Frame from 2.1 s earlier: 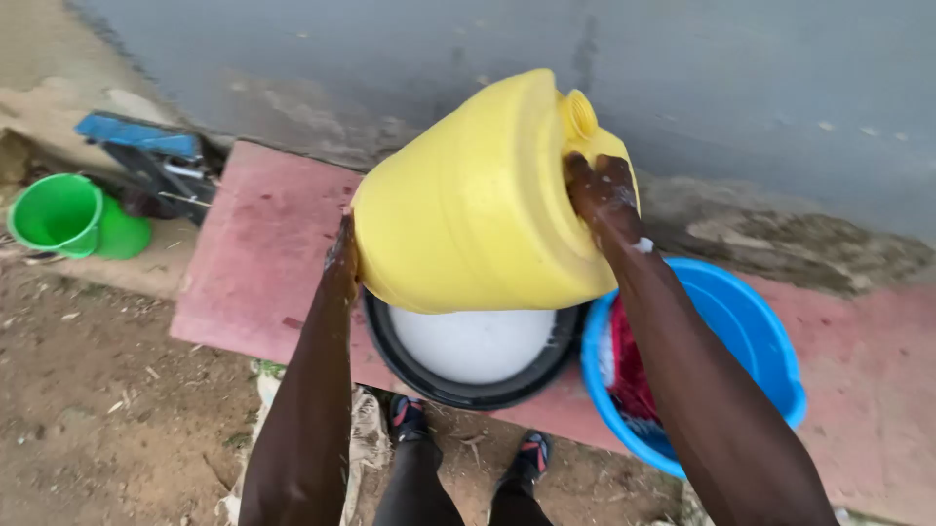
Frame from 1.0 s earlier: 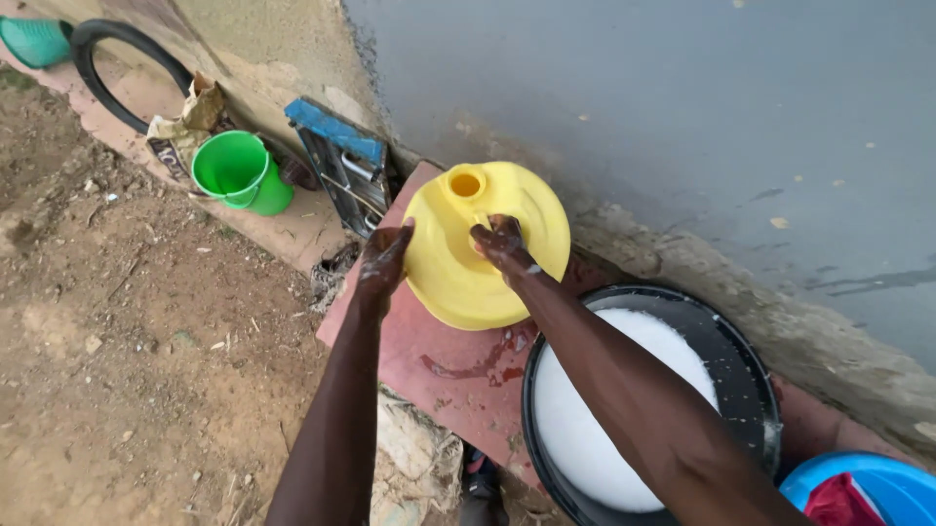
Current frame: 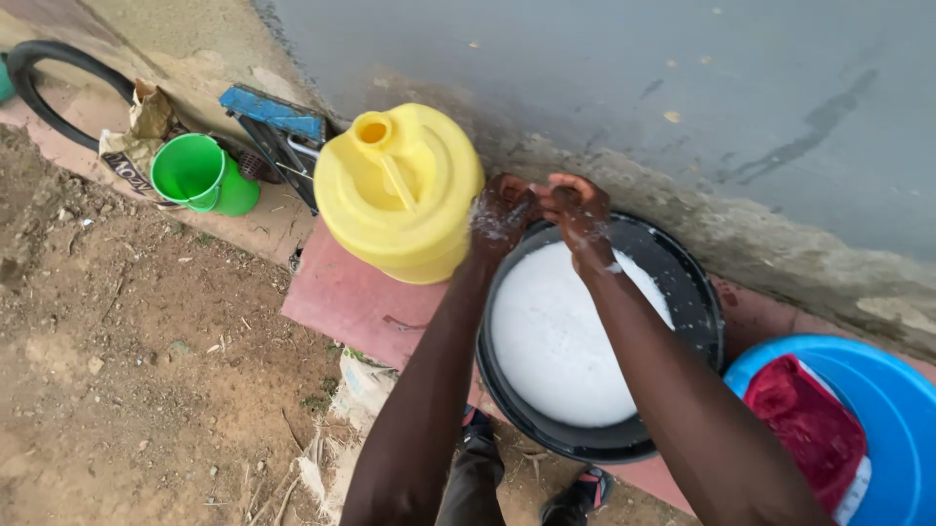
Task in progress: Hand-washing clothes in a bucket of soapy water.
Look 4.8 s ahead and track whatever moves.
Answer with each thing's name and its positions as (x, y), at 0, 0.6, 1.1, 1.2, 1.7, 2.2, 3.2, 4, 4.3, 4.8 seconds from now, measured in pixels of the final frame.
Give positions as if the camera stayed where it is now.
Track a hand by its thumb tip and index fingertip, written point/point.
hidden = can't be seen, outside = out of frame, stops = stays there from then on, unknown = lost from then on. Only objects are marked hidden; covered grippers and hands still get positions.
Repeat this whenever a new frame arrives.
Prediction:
red and white patterned cloth: (812, 431) (812, 431) (881, 419) (856, 404) (797, 395) (816, 390) (837, 390) (781, 394) (747, 403) (823, 390)
left hand: (536, 191)/(526, 191) (773, 329)/(751, 323) (775, 379)/(756, 344) (761, 382)/(750, 344) (710, 373)/(712, 343) (747, 386)/(752, 362) (735, 356)/(739, 352) (707, 374)/(696, 376) (685, 398)/(667, 393) (752, 342)/(737, 350)
right hand: (552, 187)/(551, 180) (781, 316)/(774, 309) (802, 371)/(817, 362) (786, 376)/(810, 363) (738, 374)/(758, 356) (776, 379)/(787, 369) (761, 373)/(784, 350) (766, 392)/(792, 385) (756, 384)/(775, 380) (752, 400)/(794, 382)

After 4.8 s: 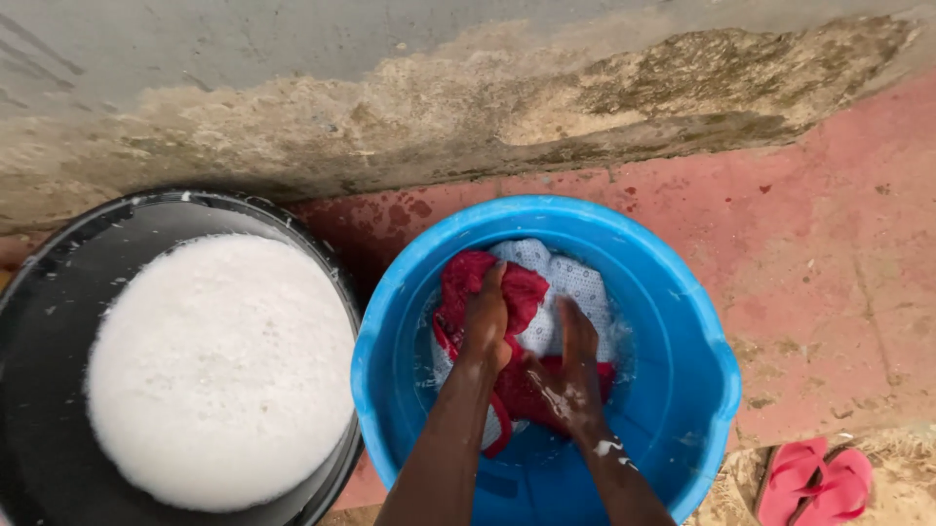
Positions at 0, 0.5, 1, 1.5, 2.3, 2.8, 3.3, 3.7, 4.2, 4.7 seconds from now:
red and white patterned cloth: (521, 336) (523, 353) (523, 355) (524, 355) (531, 351) (518, 377) (525, 367) (511, 378) (524, 383) (517, 392)
left hand: (496, 268)/(506, 276) (482, 283)/(501, 280) (509, 313)/(509, 294) (494, 320)/(481, 330) (491, 176)/(573, 204) (593, 364)/(603, 348) (486, 326)/(526, 321) (500, 344)/(523, 337) (537, 356)/(556, 351) (497, 378)/(531, 376)
right hand: (520, 350)/(554, 299) (575, 339)/(603, 296) (573, 321)/(564, 291) (546, 336)/(548, 310) (590, 257)/(565, 242) (596, 314)/(609, 274) (479, 473)/(481, 417) (548, 354)/(555, 342) (594, 350)/(575, 354) (526, 374)/(532, 330)

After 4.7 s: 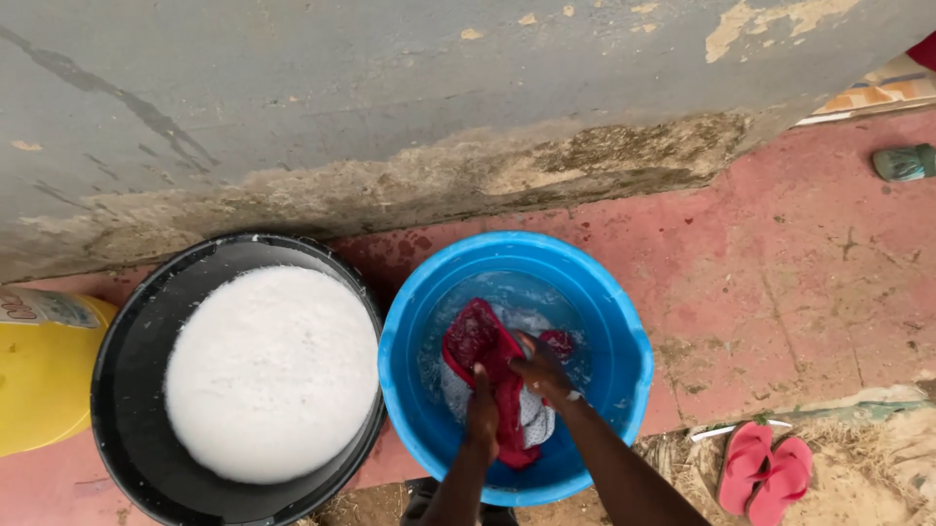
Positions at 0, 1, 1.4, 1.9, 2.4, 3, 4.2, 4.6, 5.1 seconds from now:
red and white patterned cloth: (500, 380) (497, 365) (491, 371) (498, 378) (509, 337) (491, 352) (502, 365) (508, 343) (504, 369)
left hand: (485, 367)/(510, 369) (521, 362)/(518, 333) (469, 306)/(508, 322) (489, 334)/(496, 324) (462, 301)/(459, 286) (468, 298)/(447, 279) (486, 310)/(492, 314) (470, 285)/(465, 270) (483, 317)/(481, 296)
right hand: (506, 365)/(510, 336) (529, 311)/(532, 327) (507, 360)/(514, 335) (520, 315)/(532, 317) (552, 300)/(558, 294) (511, 321)/(538, 285) (514, 278)/(520, 288) (554, 280)/(562, 259) (515, 328)/(534, 308)

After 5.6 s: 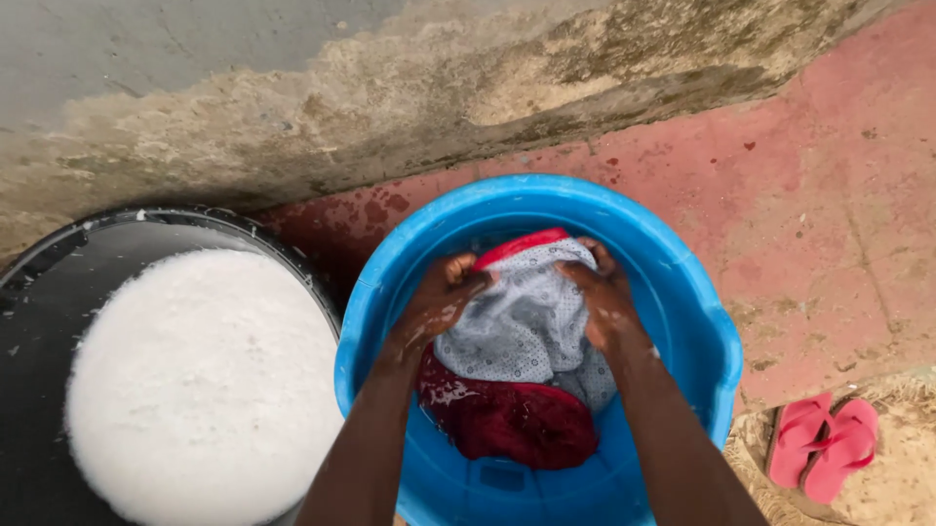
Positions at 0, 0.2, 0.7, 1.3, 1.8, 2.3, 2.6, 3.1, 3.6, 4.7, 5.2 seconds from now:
red and white patterned cloth: (515, 351) (513, 372) (512, 375) (520, 356) (516, 366) (529, 372) (532, 364) (551, 346) (531, 376) (509, 380) (518, 419)
left hand: (502, 280)/(499, 278) (501, 270)/(512, 268) (505, 291)/(505, 301) (514, 297)/(488, 253) (511, 285)/(496, 269) (531, 267)/(527, 254) (536, 262)/(541, 251) (501, 291)/(480, 293) (486, 318)/(472, 297) (447, 324)/(458, 316) (412, 356)/(431, 338)
right hand: (555, 270)/(565, 238) (503, 320)/(504, 290) (512, 313)/(511, 326) (551, 300)/(570, 280) (514, 294)/(535, 255) (539, 277)/(539, 275) (523, 307)/(538, 252) (610, 273)/(614, 251) (543, 331)/(555, 269) (437, 475)/(441, 394) (503, 303)/(501, 300)

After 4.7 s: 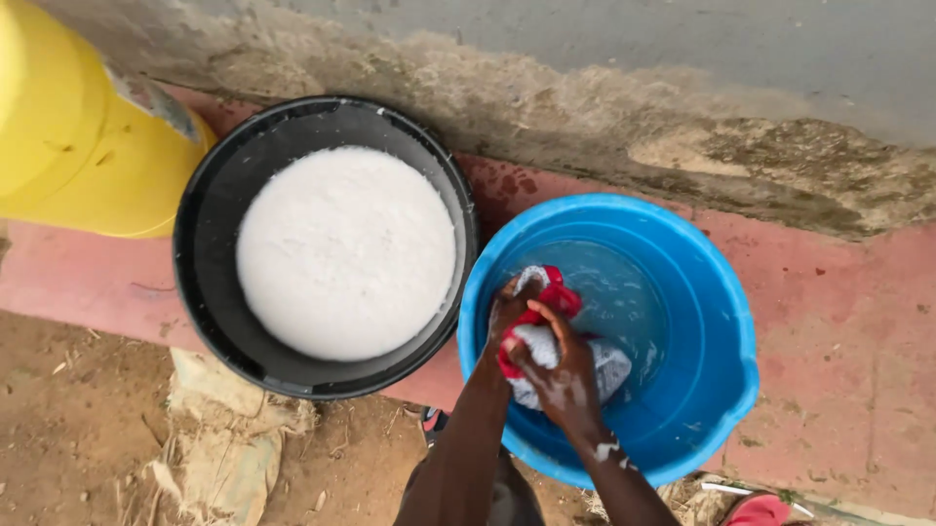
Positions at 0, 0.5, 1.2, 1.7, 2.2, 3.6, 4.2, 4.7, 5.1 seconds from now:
red and white patterned cloth: (553, 339) (558, 355) (543, 345) (537, 333) (529, 360) (551, 369) (563, 361) (562, 364) (554, 364)
left hand: (516, 287)/(523, 288) (514, 279)/(526, 278) (527, 319)/(482, 286) (506, 301)/(498, 292) (500, 321)/(500, 309) (533, 347)/(545, 308) (550, 333)/(530, 318) (533, 359)/(505, 331) (538, 342)/(525, 320)
right hand: (503, 352)/(526, 307) (591, 274)/(587, 275) (532, 324)/(539, 276) (529, 279)/(532, 252) (511, 344)/(507, 321) (516, 362)/(514, 319) (567, 292)/(579, 281) (577, 333)/(582, 303) (542, 399)/(536, 351)

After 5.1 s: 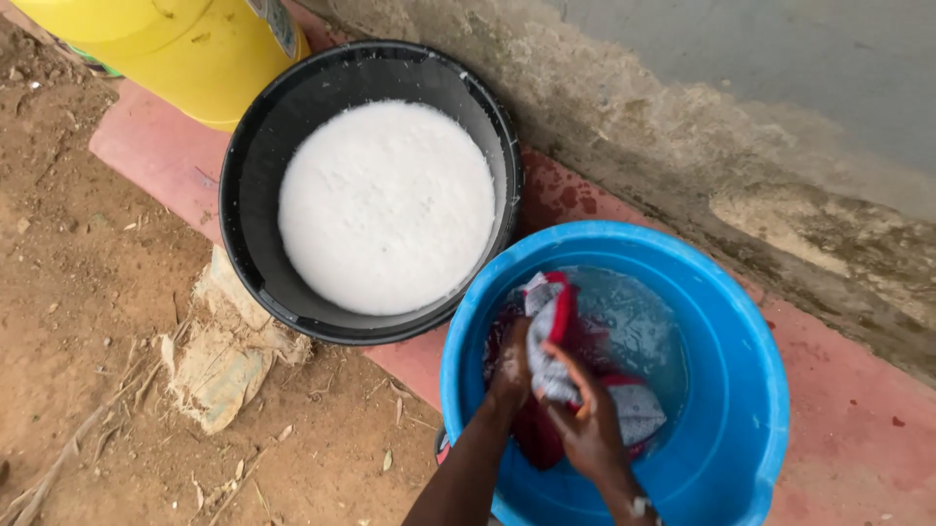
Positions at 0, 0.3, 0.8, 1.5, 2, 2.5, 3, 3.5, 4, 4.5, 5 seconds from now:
red and white patterned cloth: (567, 368) (567, 396) (558, 377) (573, 366) (559, 367) (560, 370) (554, 369) (579, 367) (560, 355) (555, 349) (561, 340)
left hand: (560, 345)/(556, 319) (566, 334)/(560, 312) (566, 348)/(559, 334) (581, 295)/(588, 306) (576, 319)/(556, 291) (577, 317)/(561, 295) (553, 325)/(568, 318) (582, 294)/(580, 287) (580, 290)/(557, 280) (577, 285)/(580, 276) (553, 257)/(557, 259)
right hand: (541, 392)/(553, 343) (539, 427)/(521, 393) (560, 349)/(565, 345) (607, 287)/(620, 298) (581, 338)/(598, 311) (601, 319)/(628, 307) (543, 326)/(555, 303) (632, 293)/(644, 292) (571, 317)/(585, 292) (576, 293)/(579, 287) (584, 332)/(611, 332)

